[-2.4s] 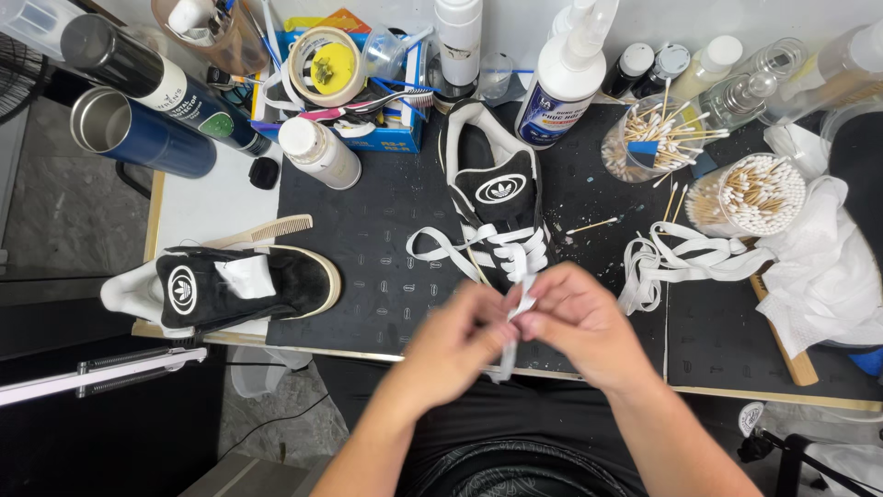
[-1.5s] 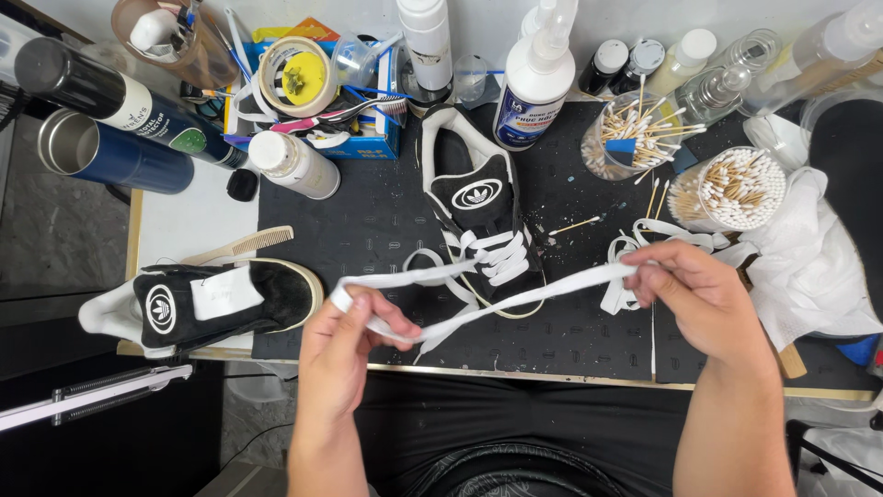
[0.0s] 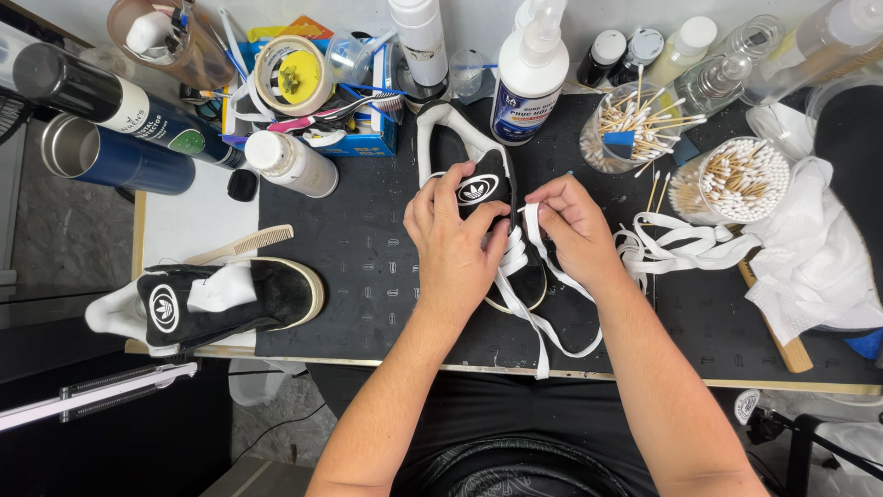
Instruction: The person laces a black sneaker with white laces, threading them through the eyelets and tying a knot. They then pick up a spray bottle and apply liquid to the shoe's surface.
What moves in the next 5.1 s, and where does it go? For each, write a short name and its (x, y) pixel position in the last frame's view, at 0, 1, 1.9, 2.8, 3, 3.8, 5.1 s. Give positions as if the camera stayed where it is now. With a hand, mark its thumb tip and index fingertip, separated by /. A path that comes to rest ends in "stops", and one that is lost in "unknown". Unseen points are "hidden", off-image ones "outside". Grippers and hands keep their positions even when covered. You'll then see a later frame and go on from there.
white flat shoelace: (521, 268) (510, 268) (478, 237) (486, 247) (487, 244) (487, 245) (495, 237)
left hand: (506, 230)/(504, 212) (501, 225)/(498, 217) (276, 245)/(292, 247) (477, 266)/(463, 236) (466, 249)/(461, 231) (482, 252)/(474, 229) (475, 223)/(470, 216)
right hand: (538, 207)/(532, 200) (522, 221)/(527, 193) (510, 214)/(502, 209) (554, 209)/(545, 188) (527, 255)/(516, 231) (502, 235)/(525, 221) (538, 207)/(534, 185)

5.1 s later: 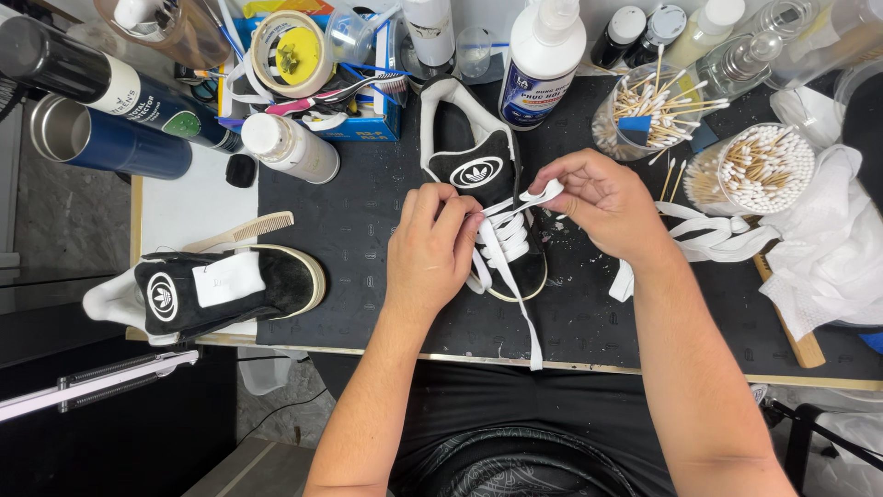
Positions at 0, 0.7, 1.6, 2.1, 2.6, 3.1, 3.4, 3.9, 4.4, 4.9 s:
white flat shoelace: (502, 232) (500, 230) (485, 228) (488, 229) (479, 228) (494, 227) (477, 227) (480, 235) (494, 233) (502, 228)
left hand: (481, 218)/(476, 211) (487, 238)/(457, 233) (374, 253)/(375, 278) (343, 257)/(364, 286) (320, 238)/(340, 267) (332, 263)/(357, 293) (317, 255)/(337, 281) (492, 255)/(457, 247) (446, 238)/(458, 247) (464, 235)/(451, 238)
right hand: (548, 201)/(544, 178) (535, 203)/(531, 205) (519, 205)/(522, 198) (522, 210)/(517, 200) (514, 233)/(512, 212) (523, 219)/(526, 205) (518, 234)/(514, 182) (495, 276)/(528, 218) (528, 256)/(535, 205) (491, 251)/(536, 173)

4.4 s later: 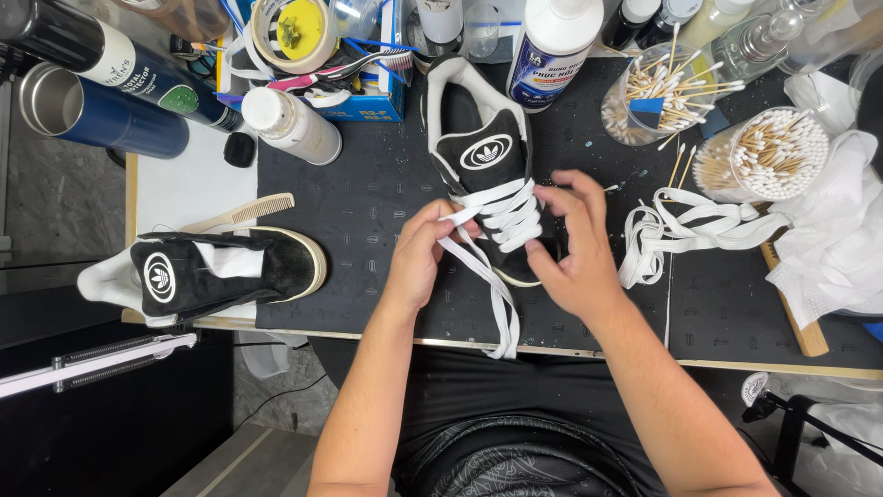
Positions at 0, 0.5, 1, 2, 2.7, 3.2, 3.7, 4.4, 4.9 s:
white flat shoelace: (497, 218) (505, 213) (513, 214) (515, 217) (514, 226) (560, 204) (520, 229) (544, 230) (588, 258)
left hand: (448, 223)/(460, 232) (467, 219)/(453, 222) (499, 197)/(474, 198) (523, 157)/(518, 115) (461, 188)/(446, 182) (607, 355)/(594, 296) (593, 368)/(586, 301) (551, 248)/(568, 245) (641, 333)/(638, 290)
right hand: (531, 242)/(541, 189) (494, 237)/(543, 156) (490, 249)/(545, 167) (485, 250)/(550, 161) (505, 284)/(524, 242) (630, 267)/(642, 246) (537, 292)/(534, 260) (673, 324)/(667, 263) outside/(879, 267)

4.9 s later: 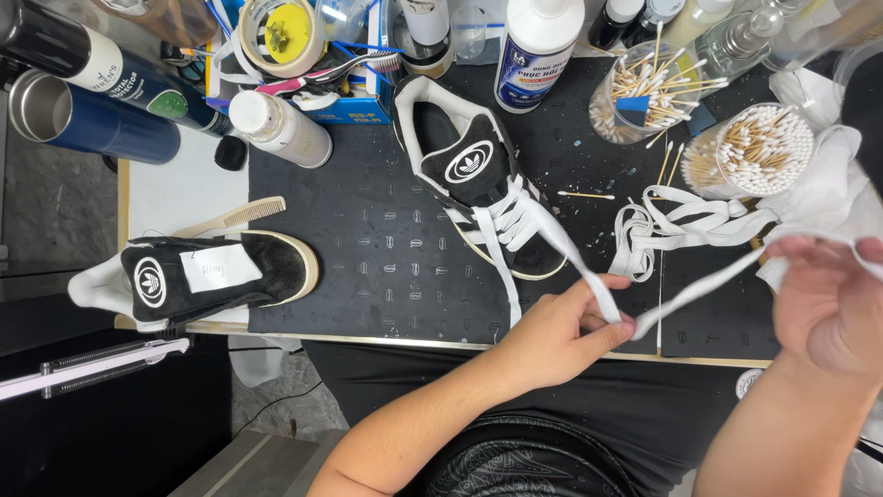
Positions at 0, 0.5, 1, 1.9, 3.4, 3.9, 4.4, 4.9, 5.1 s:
white flat shoelace: (573, 255) (527, 196) (496, 214) (489, 223) (471, 239) (467, 226) (465, 219) (474, 221) (475, 223)
left hand: (624, 328)/(621, 285) (439, 188)/(423, 159) (466, 203)/(478, 94) (478, 182)/(487, 96) (437, 251)/(431, 264) (351, 300)/(349, 306) (295, 272)/(308, 270) (461, 210)/(454, 206) (442, 202)/(443, 196)
right hand: (871, 283)/(861, 254) (755, 189)/(767, 161) (506, 186)/(509, 179) (493, 210)/(486, 193) (474, 272)/(462, 238) (511, 220)/(491, 151) (503, 210)/(500, 175) (498, 195)/(501, 180) (503, 194)/(504, 180)

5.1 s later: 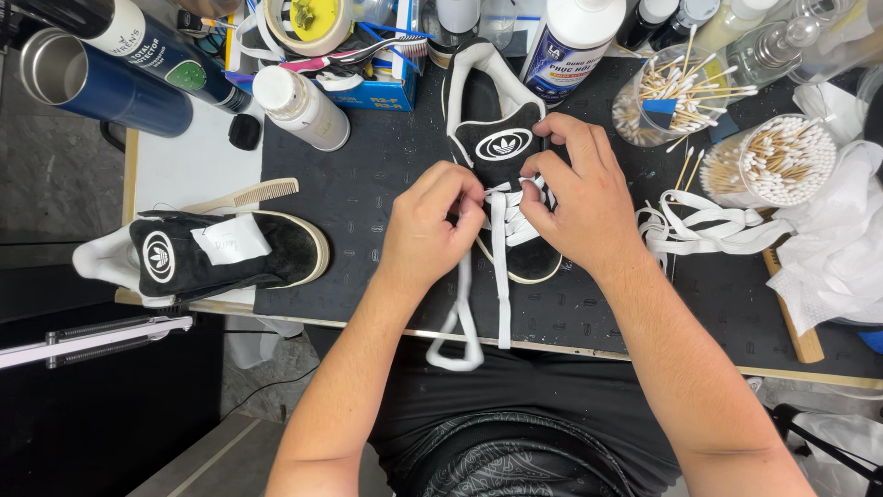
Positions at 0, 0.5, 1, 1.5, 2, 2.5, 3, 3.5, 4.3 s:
white flat shoelace: (501, 218) (512, 221) (508, 218) (491, 213) (497, 210) (494, 205) (496, 207) (489, 204) (483, 212)
left hand: (471, 195)/(472, 189) (510, 208)/(509, 226) (520, 242)/(561, 245) (408, 225)/(396, 227) (423, 185)/(411, 152) (454, 217)/(440, 195) (410, 255)/(403, 244) (428, 209)/(416, 208) (460, 196)/(460, 178)
right hand: (531, 191)/(534, 177) (526, 193)/(532, 180) (531, 188)/(529, 177) (525, 195)/(534, 174) (528, 195)/(530, 170) (495, 248)/(506, 222) (536, 240)/(533, 222) (514, 235)/(506, 210) (501, 199)/(488, 182)

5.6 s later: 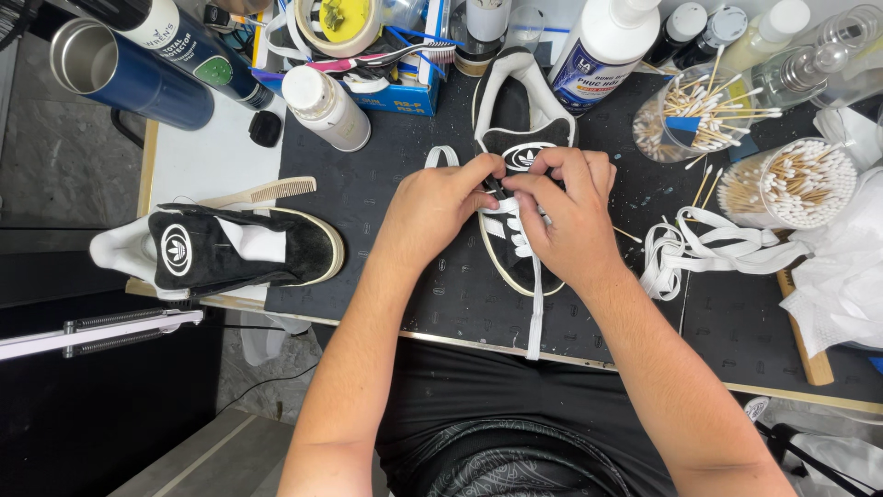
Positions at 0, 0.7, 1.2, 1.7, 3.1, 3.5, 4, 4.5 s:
black sneaker with white stripes: (521, 168) (522, 169) (521, 170) (521, 168) (542, 193) (542, 192) (535, 191) (535, 191)
white flat shoelace: (508, 217) (527, 210) (539, 208) (551, 206) (552, 227) (561, 218) (537, 222) (549, 236)
left hand: (497, 200)/(495, 168) (492, 167)/(485, 168) (491, 167)/(484, 171) (505, 198)/(496, 183) (560, 154)/(547, 163) (549, 153)/(544, 152) (326, 161)/(314, 142) (323, 247)/(302, 231)
right hand: (520, 201)/(509, 188) (561, 164)/(565, 157) unknown

